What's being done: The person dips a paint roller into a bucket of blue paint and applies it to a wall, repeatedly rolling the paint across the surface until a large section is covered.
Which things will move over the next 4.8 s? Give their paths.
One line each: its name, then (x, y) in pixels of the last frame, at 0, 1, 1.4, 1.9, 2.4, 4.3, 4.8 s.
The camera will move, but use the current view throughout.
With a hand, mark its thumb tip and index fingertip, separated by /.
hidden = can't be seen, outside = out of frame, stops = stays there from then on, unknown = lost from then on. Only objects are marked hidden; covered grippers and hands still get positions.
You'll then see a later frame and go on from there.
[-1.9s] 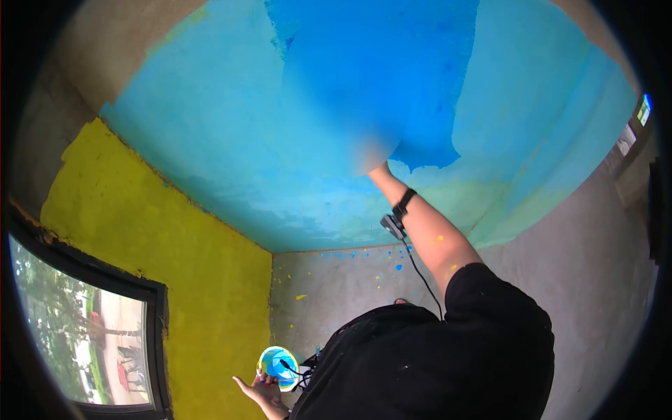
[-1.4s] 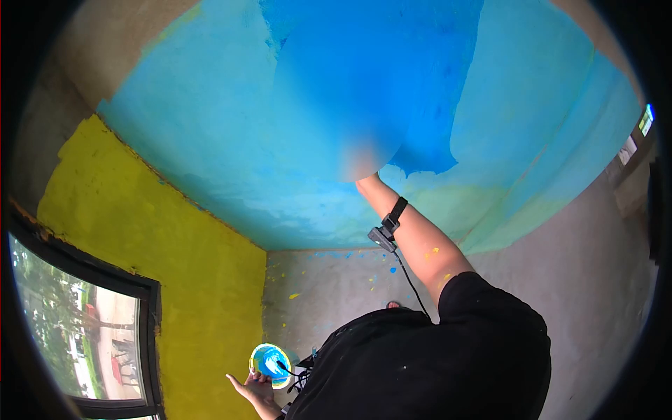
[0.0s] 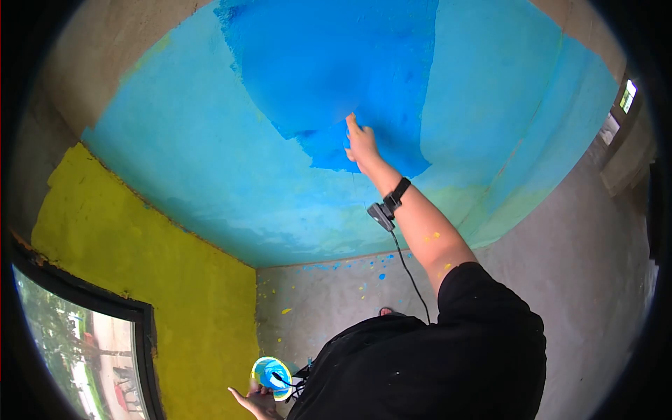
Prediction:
yellow-rimmed bucket of blue paint: (272, 378) (278, 372) (279, 372) (271, 369) (276, 402) hidden (248, 395)
left hand: (227, 388)/(255, 384) (227, 380)/(256, 378) (231, 380)/(260, 379) (224, 382)/(253, 379) (236, 416)/(262, 406) unknown
right hand: (350, 112)/(356, 136) (312, 123)/(328, 146) (361, 157)/(373, 176) (358, 155)/(359, 176) (274, 79)/(287, 109) unknown

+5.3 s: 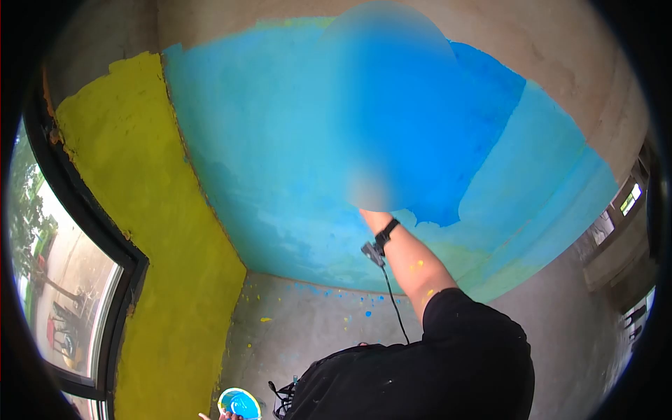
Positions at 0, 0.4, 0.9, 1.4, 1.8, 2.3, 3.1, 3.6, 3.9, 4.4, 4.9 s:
blue paint roller: hidden hidden hidden hidden hidden (344, 251) (329, 311) (332, 311) (335, 316) (336, 299) (360, 257)
yellow-rimmed bucket of blue paint: (239, 405) (244, 408) (233, 405) (237, 399) (246, 376) (299, 322) (338, 302) (338, 300) (342, 302) (344, 294) (369, 259)
left hand: (199, 414)/(224, 404) outside/(220, 413) (194, 411)/(219, 405) (188, 401)/(217, 403) (202, 374)/(230, 377) (257, 310)/(285, 318) (311, 278)/(329, 293) (322, 279)/(336, 294) (330, 279)/(342, 295) (322, 264)/(335, 280) (354, 214)/(359, 239)
right hand: (369, 161)/(367, 185) (367, 131)/(367, 159) (361, 136)/(359, 161) (369, 173)/(370, 198) (394, 196)/(397, 220) (390, 260)/(411, 274) (361, 307)/(383, 316) (355, 309)/(359, 308) (351, 310)/(357, 310) (369, 297)/(383, 302) (397, 269)/(407, 281)

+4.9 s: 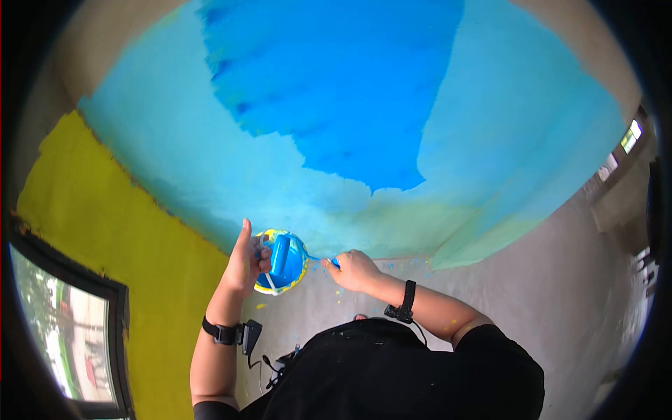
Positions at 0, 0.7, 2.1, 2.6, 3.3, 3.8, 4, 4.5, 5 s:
blue paint roller: (280, 255) (308, 238) (419, 203) (459, 130) (470, 133) (480, 124) (500, 97) (509, 88) (473, 153)
yellow-rimmed bucket of blue paint: (278, 262) (281, 287) (279, 275) (267, 283) (294, 303) (329, 302) (325, 305) stops
left hand: (244, 220)/(270, 238) (239, 225)/(272, 249) (222, 244)/(253, 259) (216, 252)/(245, 269) (239, 285)/(270, 292) (275, 286)/(306, 292) (273, 290)/(304, 295) (263, 284)/(298, 287) (270, 285)/(300, 296)
right hand: (325, 263)/(343, 274) (355, 270)/(370, 286) (423, 233)/(418, 249) (460, 162)/(453, 180) (474, 163)/(468, 183) (482, 156)/(474, 175) (504, 128)/(494, 149) (513, 120)/(506, 142) (479, 180)/(474, 199)

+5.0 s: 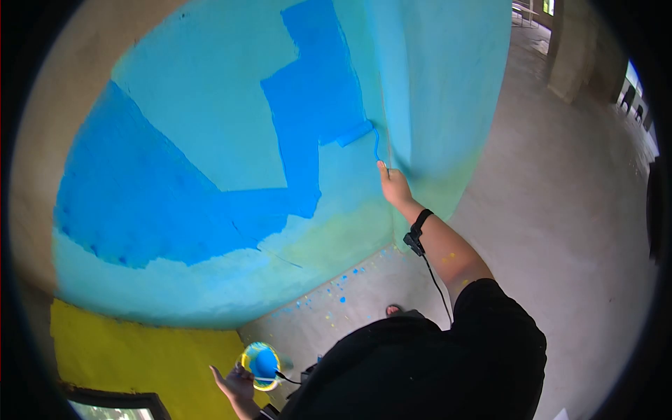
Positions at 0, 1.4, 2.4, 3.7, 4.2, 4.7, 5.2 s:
blue paint roller: (356, 133) (360, 118) (377, 123) (347, 7) outside (346, 5) outside
yellow-rimmed bucket of blue paint: (262, 365) (267, 373) (279, 367) (279, 362) (274, 359) (277, 354) (269, 357)
left hand: (209, 366)/(238, 366) (219, 380)/(247, 377) (229, 374)/(257, 368) (236, 372)/(264, 365) (233, 370)/(258, 366) (232, 364)/(257, 360) (221, 371)/(247, 366)
right hand: (378, 162)/(388, 185) (375, 156)/(386, 179) (389, 158)/(395, 181) (363, 50)/(373, 76) (362, 23)/(372, 53) (363, 49)/(376, 79) (349, 38)/(360, 71)

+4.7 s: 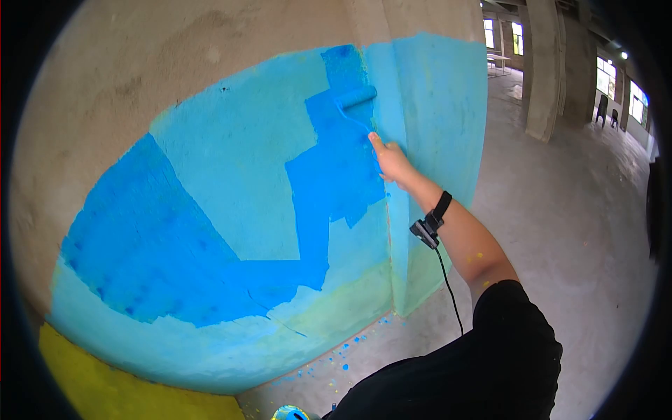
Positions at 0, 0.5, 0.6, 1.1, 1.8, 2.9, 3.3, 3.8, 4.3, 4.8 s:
blue paint roller: (357, 98) (353, 88) (356, 114) (348, 72) (374, 204) (366, 180) (307, 78) (315, 91) (324, 135) (339, 201)
yellow-rimmed bucket of blue paint: (291, 414) (282, 417) (282, 419) outside outside outside outside outside outside hidden
left hand: outside outside outside outside (238, 416)/(268, 419) outside outside outside outside unknown
right hand: (370, 134)/(380, 157) (359, 125)/(367, 152) (364, 148)/(370, 175) (359, 111)/(368, 141) (382, 234)/(390, 253) (375, 210)/(385, 232) (324, 117)/(341, 149) (324, 126)/(331, 155) (332, 172)/(341, 201) (346, 228)/(359, 250)

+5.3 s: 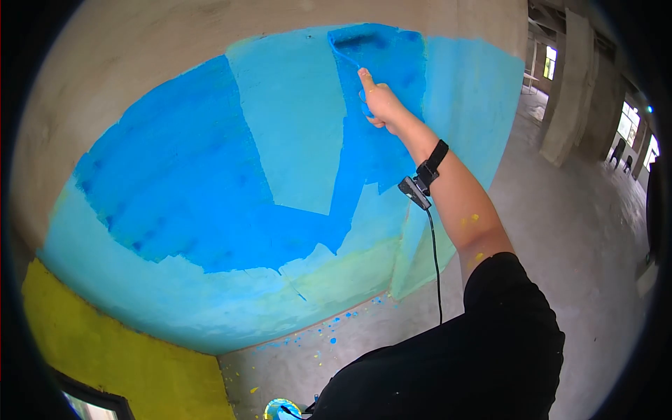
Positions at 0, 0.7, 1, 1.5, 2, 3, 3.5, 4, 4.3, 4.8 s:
blue paint roller: (354, 36) (353, 119) (335, 28) (341, 177) (284, 50) (325, 174) (334, 227) (291, 257) (253, 264) (315, 242)
yellow-rimmed bucket of blue paint: hidden hidden hidden hidden (245, 413) outside outside outside outside outside
right hand: (363, 70)/(368, 104) (353, 155)/(360, 183) (342, 64)/(343, 97) (343, 209)/(353, 235) (289, 92)/(304, 127) (322, 207)/(328, 233) (340, 252)/(347, 271) (319, 273)/(335, 281) (281, 273)/(300, 274) (340, 251)/(358, 253)

